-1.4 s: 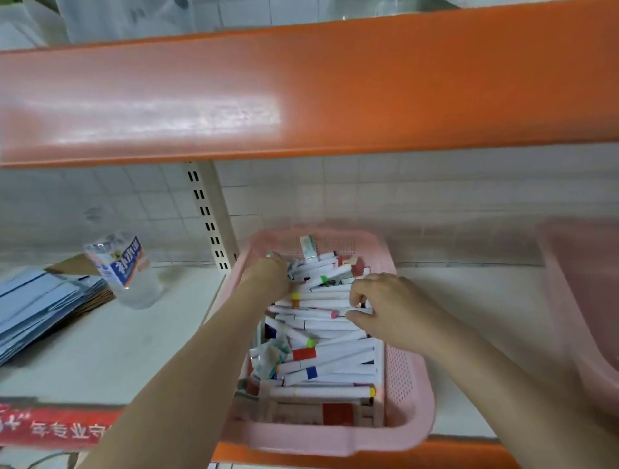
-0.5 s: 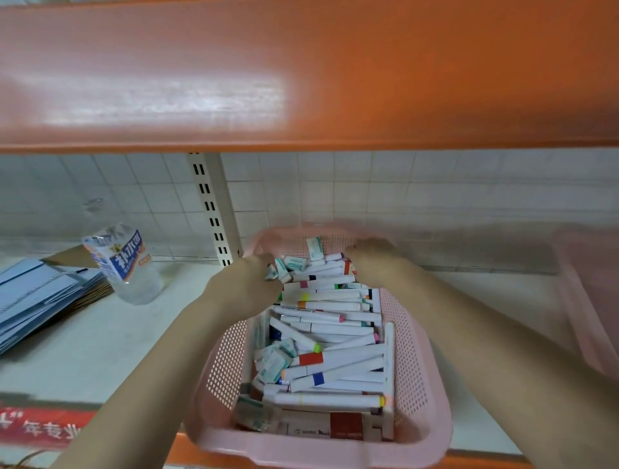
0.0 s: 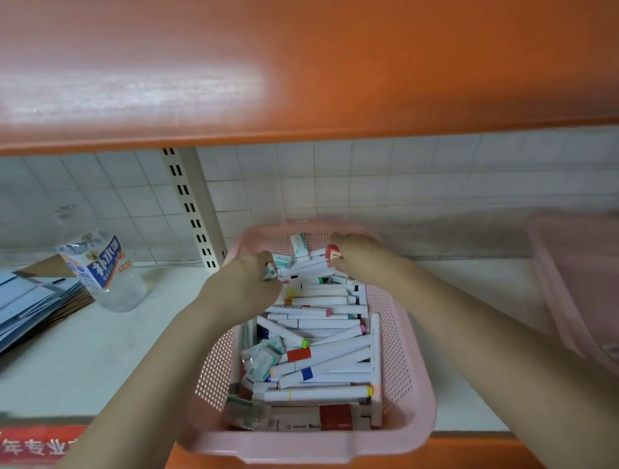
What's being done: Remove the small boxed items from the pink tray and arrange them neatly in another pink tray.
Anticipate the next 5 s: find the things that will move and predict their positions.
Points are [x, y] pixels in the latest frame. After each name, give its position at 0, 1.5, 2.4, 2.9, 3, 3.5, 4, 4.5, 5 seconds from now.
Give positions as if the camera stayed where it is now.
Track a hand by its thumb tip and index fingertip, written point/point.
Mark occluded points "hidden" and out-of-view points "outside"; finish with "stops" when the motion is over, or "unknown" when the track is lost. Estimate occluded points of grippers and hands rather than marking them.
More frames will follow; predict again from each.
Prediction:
small red and white box: [333, 253] outside outside outside outside outside outside outside outside
small teal and white box: [270, 272] outside outside outside outside outside outside outside outside
left hand: [272, 276]/[273, 274] outside outside outside outside outside outside outside outside
right hand: [333, 255]/[333, 244] outside outside outside outside outside outside outside outside

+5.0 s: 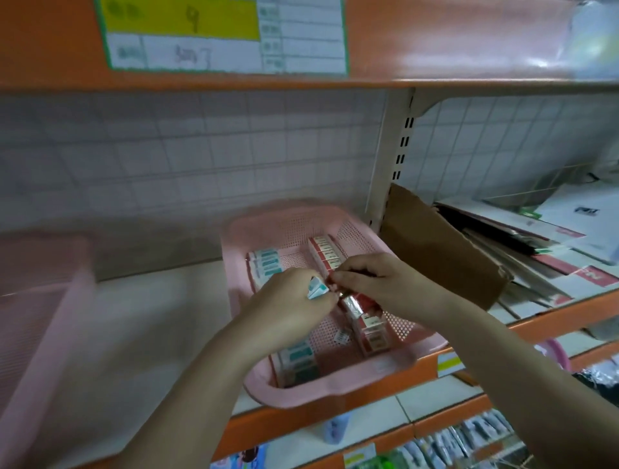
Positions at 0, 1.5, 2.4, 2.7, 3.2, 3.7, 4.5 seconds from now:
small red and white box: [356, 306] [370, 327] [368, 320] stops
small red and white box: hidden hidden [317, 265] [321, 263] [328, 264] [325, 238] [317, 233]
small teal and white box: [317, 288] [312, 286] [288, 266] [289, 261] [291, 261] [274, 261] [254, 255]
left hand: [338, 290]/[321, 308] [329, 286]/[317, 297] [309, 265]/[296, 279] [311, 257]/[304, 268] [313, 257]/[305, 272] [287, 261]/[281, 264] [261, 260]/[262, 256]
right hand: [332, 273]/[328, 284] [369, 327]/[359, 317] [319, 276]/[309, 253] [316, 268]/[313, 256] [319, 273]/[304, 258] [328, 238]/[324, 232] [317, 228]/[312, 226]

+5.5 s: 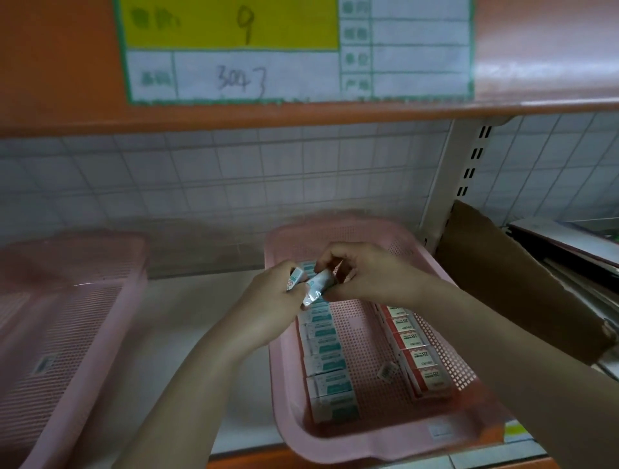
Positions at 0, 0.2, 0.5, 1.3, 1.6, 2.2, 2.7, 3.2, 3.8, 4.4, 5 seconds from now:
small teal and white box: [318, 287] [323, 290] [333, 289] [305, 307] [305, 326] [298, 336] [301, 327] [315, 339] stops
small teal and white box: [295, 278] [301, 279] [277, 269] [264, 276] [265, 278] [262, 277] [265, 279] [273, 283] [307, 287] [322, 328] [317, 323]
left hand: [306, 278]/[308, 286] [313, 281]/[312, 287] [288, 265]/[290, 276] [267, 275]/[267, 279] [268, 278]/[267, 282] [264, 280]/[265, 283] [267, 283]/[272, 280] [281, 286]/[287, 291] [303, 276]/[303, 292] [281, 287]/[276, 293] [283, 290]/[276, 298]
right hand: [321, 296]/[315, 274] [315, 307]/[313, 279] [335, 305]/[332, 282] [319, 311]/[312, 291] [324, 326]/[307, 316] [310, 342]/[311, 308] [312, 322]/[320, 307] [320, 298]/[319, 295] [309, 299]/[304, 274] [326, 334]/[325, 315] [322, 322]/[324, 312]

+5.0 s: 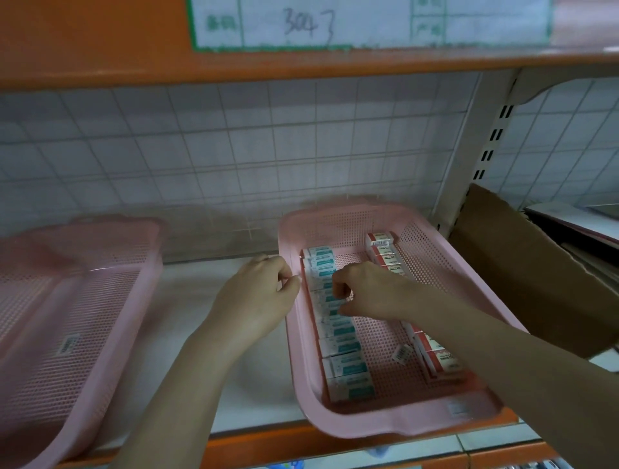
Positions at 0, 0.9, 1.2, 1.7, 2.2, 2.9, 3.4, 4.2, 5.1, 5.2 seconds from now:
left hand: [299, 273]/[292, 281] [127, 400]/[131, 417] outside outside unknown
right hand: [336, 305]/[338, 296] [227, 370]/[233, 372] [119, 444]/[122, 448] outside outside unknown

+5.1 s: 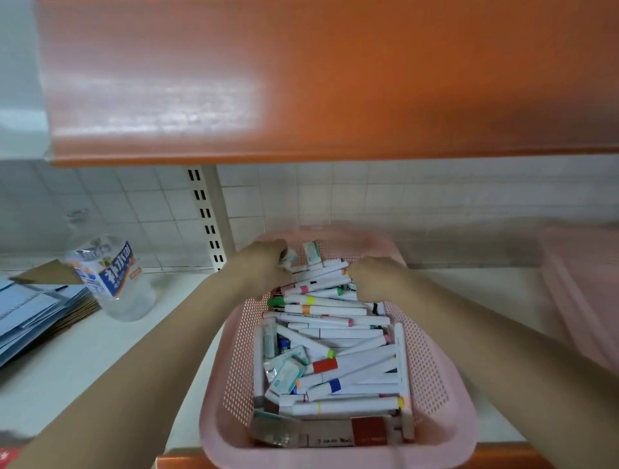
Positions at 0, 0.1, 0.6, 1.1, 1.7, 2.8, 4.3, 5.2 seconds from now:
small teal and white box: [312, 252] [312, 252] [312, 251] [319, 250] [456, 289] outside outside outside
bunch of small teal and white boxes: [288, 258] [288, 262] [274, 264] [291, 259] [387, 286] outside outside outside
left hand: [287, 267]/[279, 264] [290, 269]/[283, 265] [283, 272]/[271, 273] [300, 262]/[298, 254] [402, 290]/[395, 279] outside outside outside
right hand: [372, 283]/[369, 289] [369, 274]/[366, 284] [307, 262]/[316, 258] [321, 253]/[320, 244] [435, 289]/[449, 293] outside outside outside

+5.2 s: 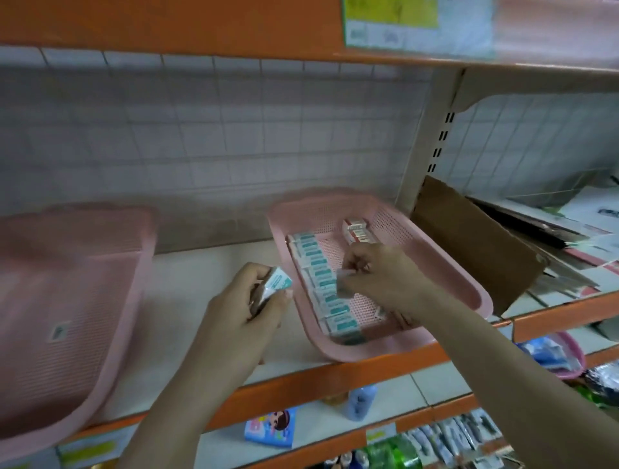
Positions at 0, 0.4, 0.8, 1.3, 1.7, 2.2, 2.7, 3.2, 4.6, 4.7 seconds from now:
small teal and white box: [345, 283] [335, 278] [335, 303] [331, 293] [340, 278] [341, 300] [336, 315] [329, 306] [334, 322] [334, 323]
bunch of small teal and white boxes: [271, 288] [280, 280] [294, 277] [286, 280] [294, 276] [293, 280] [296, 283] [294, 283] [300, 279] [297, 278]
left hand: [287, 289]/[289, 287] [296, 279]/[298, 276] [310, 276]/[312, 270] [300, 278]/[302, 271] [309, 273]/[311, 269] [309, 277]/[309, 274] [311, 281]/[312, 273] [310, 280]/[310, 276] [309, 280]/[319, 290] [308, 277]/[309, 280]
right hand: [338, 285]/[345, 277] [334, 285]/[325, 282] [340, 311]/[339, 290] [330, 295]/[334, 281] [340, 287]/[327, 278] [329, 287]/[325, 279] [343, 320]/[338, 301] [332, 311]/[332, 294] [345, 318]/[341, 305] [343, 324]/[340, 305]

